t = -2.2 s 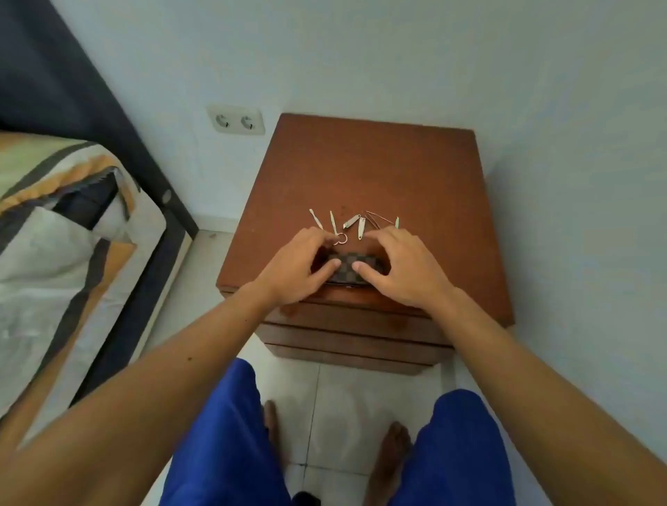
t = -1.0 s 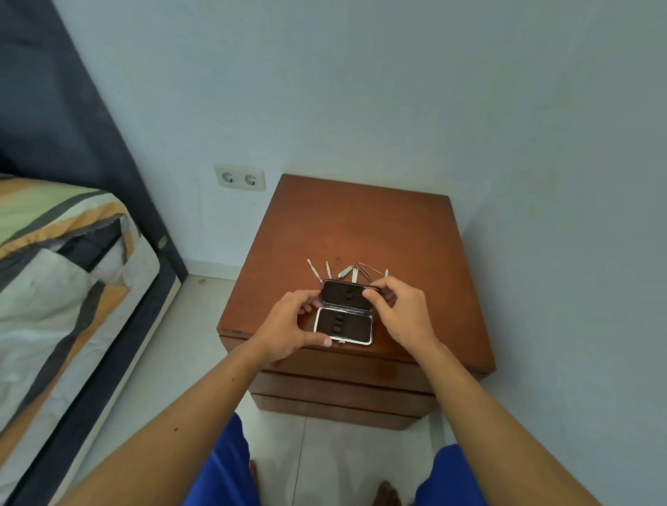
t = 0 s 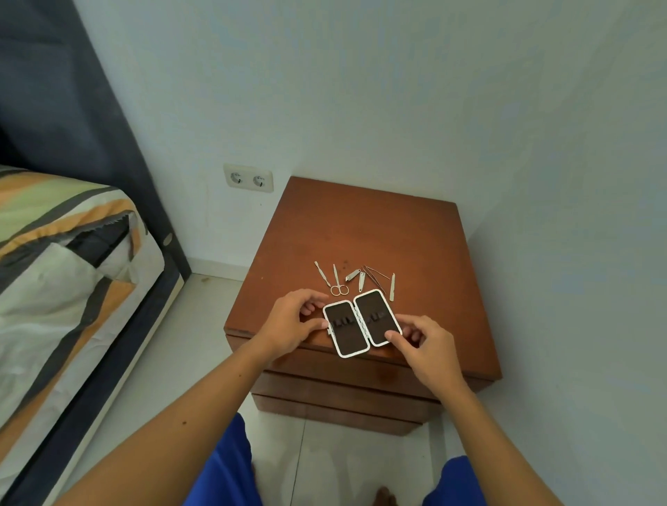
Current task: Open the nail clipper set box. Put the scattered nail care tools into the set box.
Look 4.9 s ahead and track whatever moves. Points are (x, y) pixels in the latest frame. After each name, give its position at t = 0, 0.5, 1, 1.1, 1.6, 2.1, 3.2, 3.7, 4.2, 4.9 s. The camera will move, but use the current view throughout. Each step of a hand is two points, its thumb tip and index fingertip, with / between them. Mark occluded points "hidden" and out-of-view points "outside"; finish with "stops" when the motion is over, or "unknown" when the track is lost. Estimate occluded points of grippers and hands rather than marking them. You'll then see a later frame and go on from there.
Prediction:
silver nail clipper: (352, 275) (352, 275) (352, 275) (352, 275) (353, 275) (361, 282) (335, 320) stops
left hand: (326, 324)/(330, 299) (339, 351)/(333, 298) stops
right hand: (388, 335)/(389, 317) (381, 356)/(387, 337) (376, 357)/(388, 343) (380, 355)/(389, 339) (355, 281)/(352, 268) (358, 263)/(352, 259) (337, 307)/(335, 303) (337, 311)/(335, 306) (358, 278)/(365, 270) (354, 286)/(358, 276)

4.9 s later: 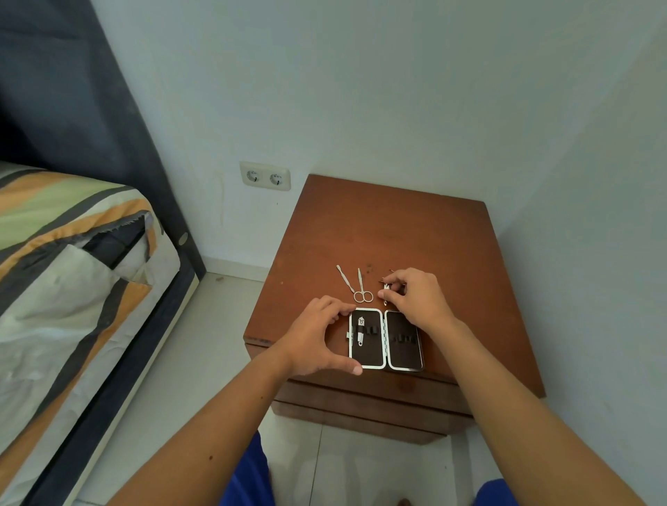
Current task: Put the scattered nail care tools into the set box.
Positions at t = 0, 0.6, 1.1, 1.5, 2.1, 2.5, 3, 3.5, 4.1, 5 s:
silver nail clipper: (387, 293) (382, 297) (376, 317) (376, 326) (376, 332) stops
small silver scissors: (362, 289) (362, 289) (362, 289) (362, 289) (362, 289) (362, 289) (361, 287) (361, 285) (383, 347) (372, 364)
right hand: (379, 292)/(383, 282) (376, 296)/(383, 288) (372, 318)/(374, 304) (370, 322)/(374, 313) (373, 343)/(373, 320) (381, 305)/(382, 293) (356, 299)/(356, 261) (358, 298)/(356, 261) (387, 359)/(382, 327) (375, 373)/(372, 342)

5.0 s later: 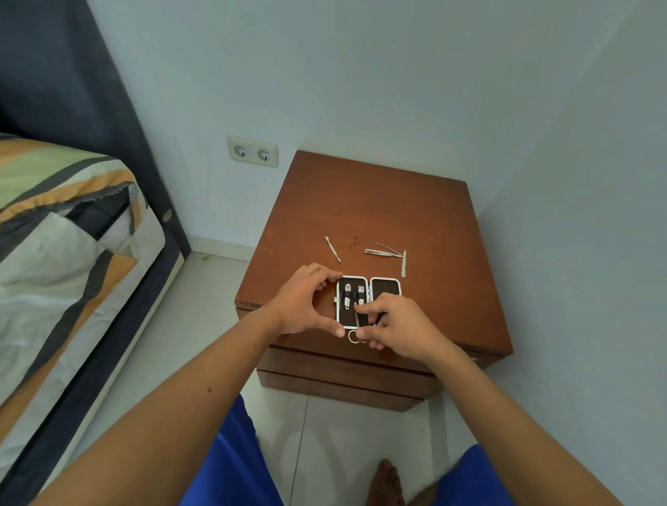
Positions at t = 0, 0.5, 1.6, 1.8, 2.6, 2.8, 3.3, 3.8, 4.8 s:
small silver scissors: (357, 327) (355, 317) (354, 300) stops
metal tweezers: (382, 254) (382, 254) (382, 254) (382, 254) (382, 254) (382, 254) (382, 254) (377, 251) (386, 276)
right hand: (361, 334)/(358, 307) (358, 323)/(358, 297) (352, 305)/(350, 274) (353, 305)/(350, 272) (362, 301)/(358, 279) (361, 302)/(359, 284) (378, 276)/(376, 264) (375, 254)/(374, 250) (378, 273)/(383, 256)

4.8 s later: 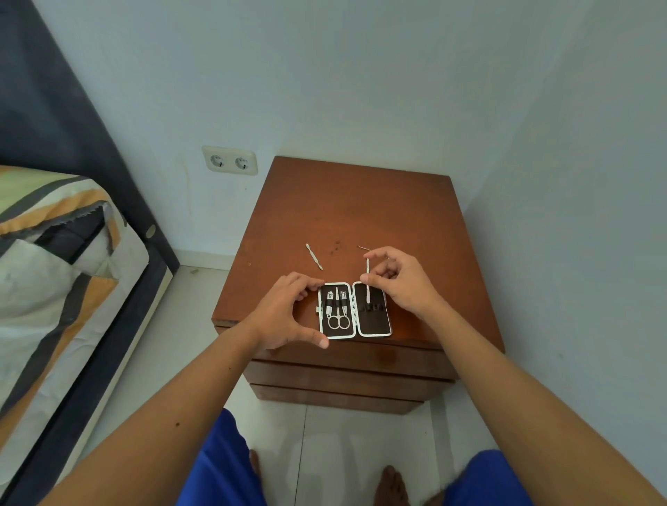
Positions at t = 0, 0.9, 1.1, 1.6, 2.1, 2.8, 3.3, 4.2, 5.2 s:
metal tweezers: (368, 282) (368, 299) (368, 302) (370, 309) stops
flat metal nail file: (389, 264) (389, 264) (389, 264) (389, 264) (390, 267) (399, 275) (364, 281) (360, 301) (362, 311)
right hand: (360, 278)/(364, 261) (369, 313)/(364, 275) (368, 318)/(363, 281) (371, 328)/(365, 291) (391, 279)/(389, 249) (394, 271)/(398, 258) (362, 277)/(364, 263) (363, 312)/(359, 281) (324, 267)/(319, 245)

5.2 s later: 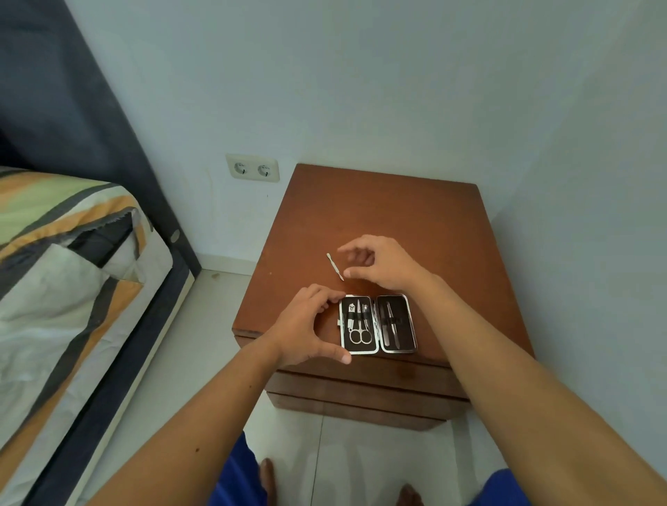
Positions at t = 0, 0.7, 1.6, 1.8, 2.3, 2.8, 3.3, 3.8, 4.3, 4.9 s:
slim metal cuticle pusher: (336, 266) (337, 260) (402, 295) (402, 300) (406, 319) (411, 329) stops
thin metal ear pick: (395, 263) (395, 263) (395, 263) (395, 263) (395, 263) (395, 263) (394, 262) (381, 259) (401, 282) (398, 304)
right hand: (345, 278)/(340, 255) (336, 278)/(330, 251) (397, 298)/(395, 276) (398, 303)/(394, 281) (405, 326)/(396, 294) (406, 339)/(400, 309) (405, 269)/(403, 260) (374, 261)/(377, 257) (391, 263)/(390, 260) (389, 289)/(393, 286)

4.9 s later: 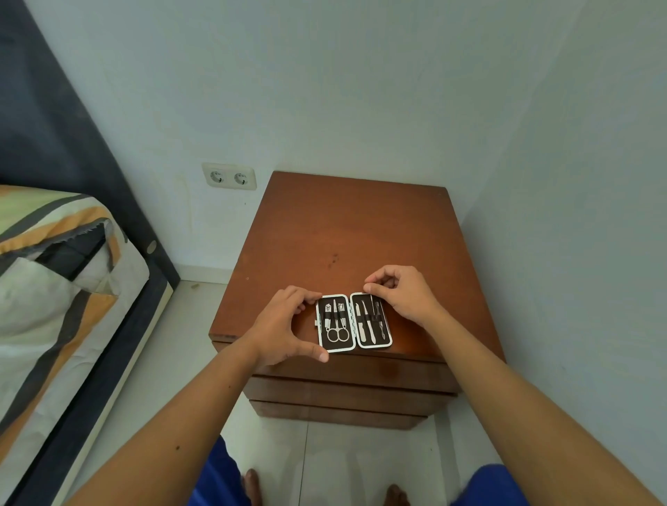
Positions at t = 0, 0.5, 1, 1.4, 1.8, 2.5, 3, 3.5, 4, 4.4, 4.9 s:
right hand: (364, 289)/(368, 286) (365, 285)/(368, 283) (364, 297)/(367, 293) (371, 313)/(366, 289) (372, 331)/(366, 296) (373, 327)/(367, 305) (374, 324)/(367, 302) (373, 323)/(368, 306) (373, 323)/(366, 297) (372, 327)/(371, 304) (377, 319)/(377, 295)

